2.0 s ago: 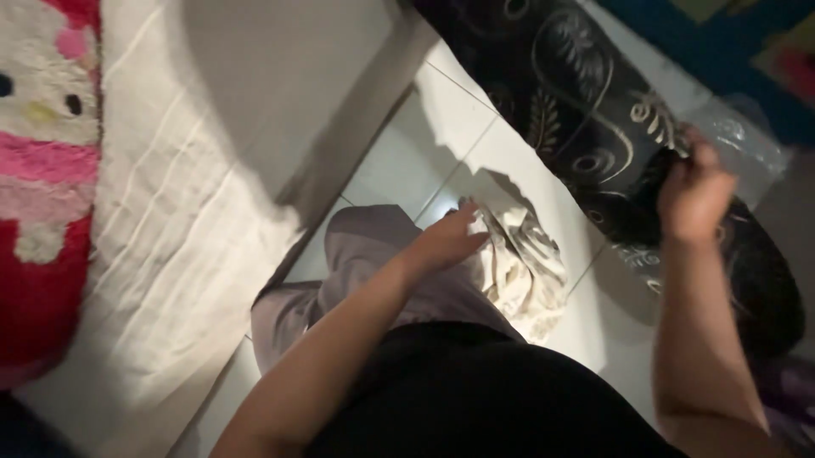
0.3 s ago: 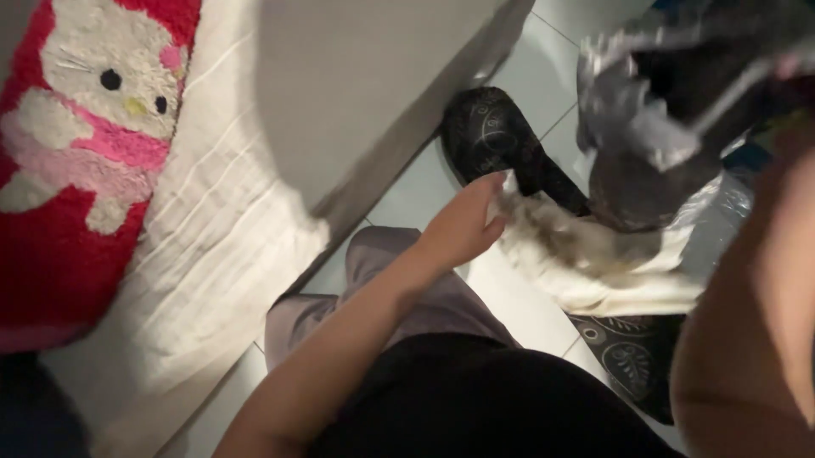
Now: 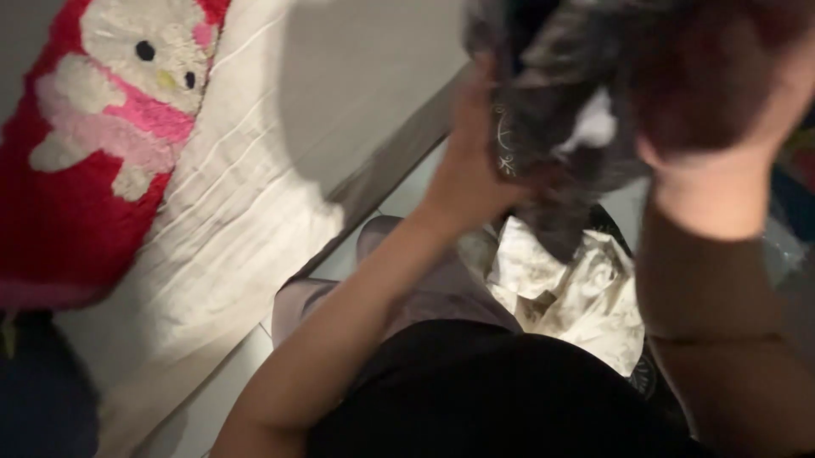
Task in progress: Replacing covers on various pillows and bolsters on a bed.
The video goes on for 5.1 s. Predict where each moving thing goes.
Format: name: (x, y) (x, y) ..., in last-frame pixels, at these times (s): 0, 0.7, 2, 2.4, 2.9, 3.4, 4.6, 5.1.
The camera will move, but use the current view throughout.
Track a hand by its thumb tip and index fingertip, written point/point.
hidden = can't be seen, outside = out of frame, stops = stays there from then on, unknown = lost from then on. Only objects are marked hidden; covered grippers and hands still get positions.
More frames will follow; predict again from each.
red plush Hello Kitty bolster: (108, 127) (108, 127) (108, 127) (108, 127) (108, 127) (198, 205) (235, 228) (220, 182)
gray floral bolster cover: (579, 108) (175, 201) (148, 323) (190, 327) (149, 377) outside outside outside
left hand: (557, 174)/(482, 53) (66, 274)/(8, 249) (31, 394)/(64, 384) (176, 356)/(108, 372) (84, 413)/(93, 389) outside outside (36, 308)/outside
right hand: outside (380, 36)/(363, 21) (243, 182)/(226, 185) (257, 236)/(250, 230) (176, 315)/(173, 325) (209, 311)/(160, 323) (192, 269)/(149, 271) (163, 258)/(119, 224)

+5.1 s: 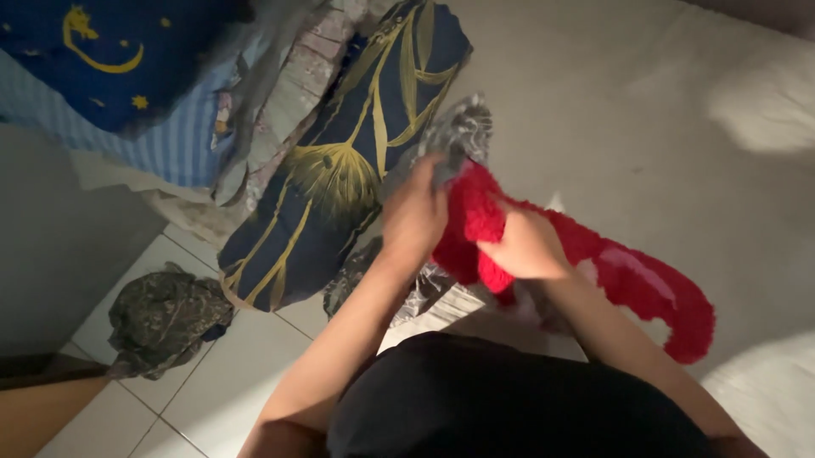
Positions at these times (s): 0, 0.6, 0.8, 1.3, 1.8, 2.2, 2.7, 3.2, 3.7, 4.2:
red plush Hello Kitty bolster: (567, 261) (559, 250) (544, 256) (512, 267) (479, 259) (501, 273) (489, 303) (450, 300) (396, 310) (391, 315)
gray floral bolster cover: (439, 159) (518, 126) (509, 105) (511, 95) (583, 112) (628, 138) (546, 208) (554, 221) (495, 253) (472, 245)
left hand: (442, 194)/(437, 165) (426, 209)/(420, 156) (411, 182)/(414, 142) (363, 139)/(350, 87) (420, 73)/(433, 67) (496, 163)/(487, 172) (511, 291)/(493, 275) (532, 311)/(521, 236) (426, 266)/(436, 256) (379, 277)/(387, 264)
right hand: (482, 239)/(493, 198) (557, 171)/(564, 141) (545, 161)/(550, 127) (558, 141)/(554, 114) (633, 191)/(623, 168) (645, 221)/(630, 201) (606, 256)/(590, 260) (573, 276)/(573, 261) (494, 337)/(497, 322) (479, 313)/(480, 300)

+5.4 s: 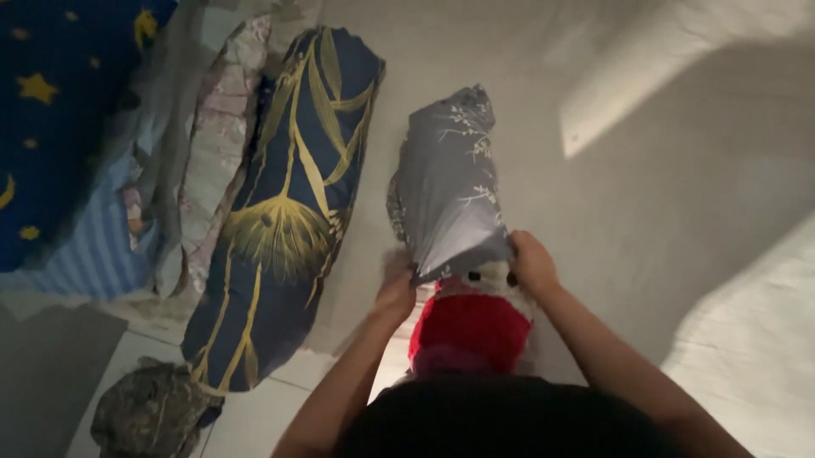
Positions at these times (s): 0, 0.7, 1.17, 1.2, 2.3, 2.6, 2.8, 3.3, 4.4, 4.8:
red plush Hello Kitty bolster: (469, 293) (459, 307) (457, 329) (457, 330) (453, 289) (446, 268) (436, 278) (447, 374) (435, 347) (433, 348)
gray floral bolster cover: (448, 184) (441, 187) (440, 222) (440, 224) (429, 194) (426, 168) (413, 166) (441, 216) stops
left hand: (409, 269)/(412, 254) (429, 246)/(417, 228) (398, 300)/(402, 284) (397, 305)/(402, 289) (420, 300)/(419, 284) (431, 212)/(423, 172) (437, 197)/(440, 188) (466, 332)/(482, 325) (376, 306)/(378, 290) (391, 317)/(382, 305)
right hand: (514, 255)/(511, 244) (500, 251)/(504, 239) (500, 295)/(494, 282) (499, 299)/(494, 283) (497, 266)/(481, 268) (487, 238)/(475, 237) (446, 246)/(448, 235) (442, 264)/(444, 260) (477, 312)/(469, 313) (473, 313)/(456, 311)

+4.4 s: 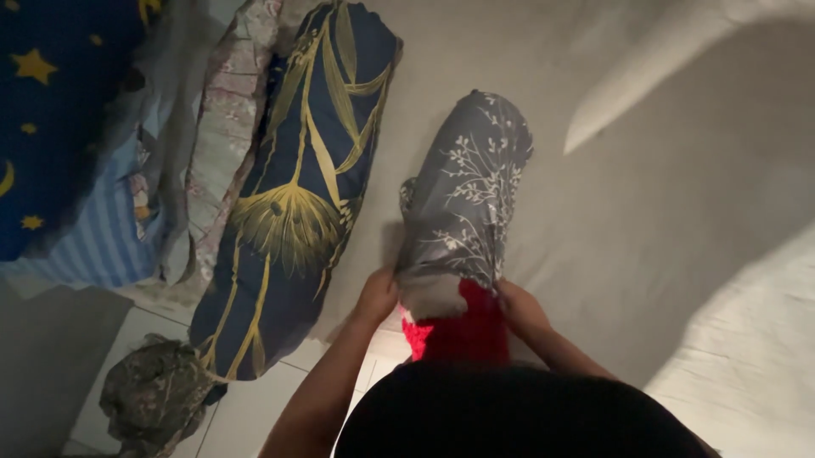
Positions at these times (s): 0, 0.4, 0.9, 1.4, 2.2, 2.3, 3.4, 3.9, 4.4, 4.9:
red plush Hello Kitty bolster: (455, 324) (452, 326) (448, 324) (461, 305) (531, 261) (531, 267) (497, 270) (498, 278) (478, 219) (473, 244)
gray floral bolster cover: (467, 191) (464, 192) (462, 204) (463, 175) (482, 157) (475, 162) (474, 136) (486, 158) (475, 115) (429, 118)
left hand: (396, 278)/(399, 262) (411, 291)/(403, 278) (404, 292)/(404, 297) (416, 262)/(410, 244) (442, 270)/(448, 260) (433, 285)/(445, 276) (415, 239)/(414, 239) (411, 305)/(416, 274) (421, 197)/(421, 177) (477, 170)/(474, 155)
right hand: (501, 293)/(492, 293) (498, 294)/(480, 291) (508, 299)/(491, 301) (490, 285)/(484, 267) (595, 298)/(592, 273) (601, 312)/(599, 294) (602, 239)/(587, 237) (592, 322)/(597, 297) (532, 217)/(545, 182) (490, 201)/(525, 113)

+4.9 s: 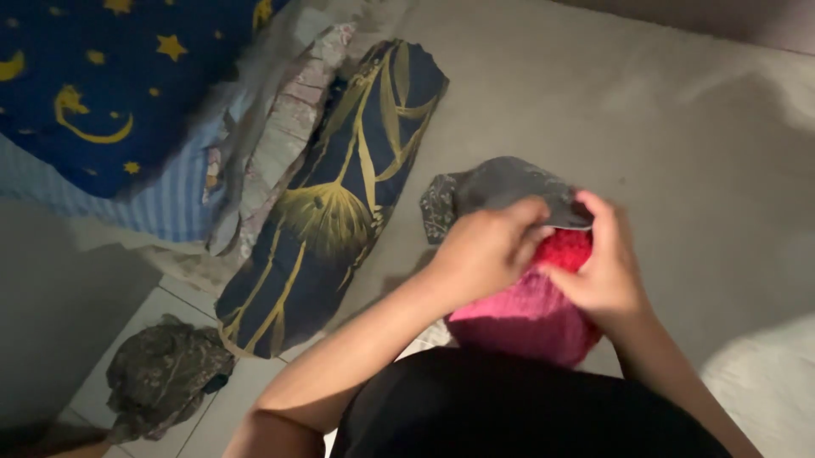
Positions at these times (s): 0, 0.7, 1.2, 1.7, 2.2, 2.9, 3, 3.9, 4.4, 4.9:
red plush Hello Kitty bolster: (528, 299) (591, 278) (574, 205) (615, 10) (564, 34) outside outside hidden hidden hidden
gray floral bolster cover: (499, 188) (560, 187) (599, 111) (551, 206) (523, 202) (503, 135) (503, 126) (640, 175) (542, 252) (492, 251)
left hand: (543, 233)/(538, 221) (559, 287)/(531, 198) (549, 181)/(508, 147) outside outside outside outside (485, 262)/(485, 176) (513, 224)/(479, 216) (498, 255)/(492, 225)
right hand: (540, 264)/(580, 195) (663, 208)/(681, 193) (624, 245)/(614, 233) outside outside outside outside outside (748, 242)/(735, 245) (500, 243)/(503, 222)

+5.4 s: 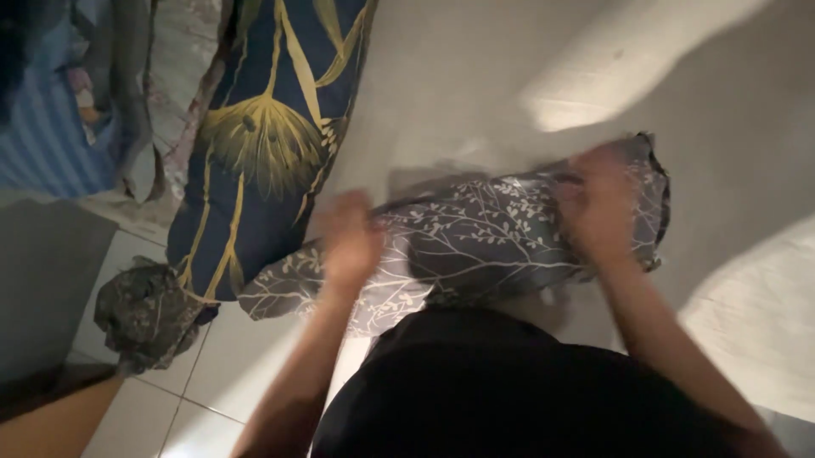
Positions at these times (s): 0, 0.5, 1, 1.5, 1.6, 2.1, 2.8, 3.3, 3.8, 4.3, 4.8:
gray floral bolster cover: (465, 242) (465, 242) (472, 261) (392, 232) (327, 185) (274, 142) (298, 149) (298, 149) (298, 149) hidden hidden
left hand: (379, 228)/(360, 200) (431, 286)/(403, 235) (462, 296)/(444, 245) (385, 229)/(344, 220) (327, 183)/(270, 168) (277, 183)/(234, 161) (289, 180)/(257, 155) (285, 170)/(248, 143) (486, 285)/(493, 256) (636, 438)/(653, 425) outside/(619, 450)
right hand: (564, 188)/(577, 162) (510, 243)/(516, 201) (495, 266)/(501, 236) (440, 170)/(460, 155) (379, 111)/(402, 87) (290, 158)/(280, 123) (305, 145)/(300, 107) (424, 217)/(423, 176) (628, 400)/(652, 384) outside outside

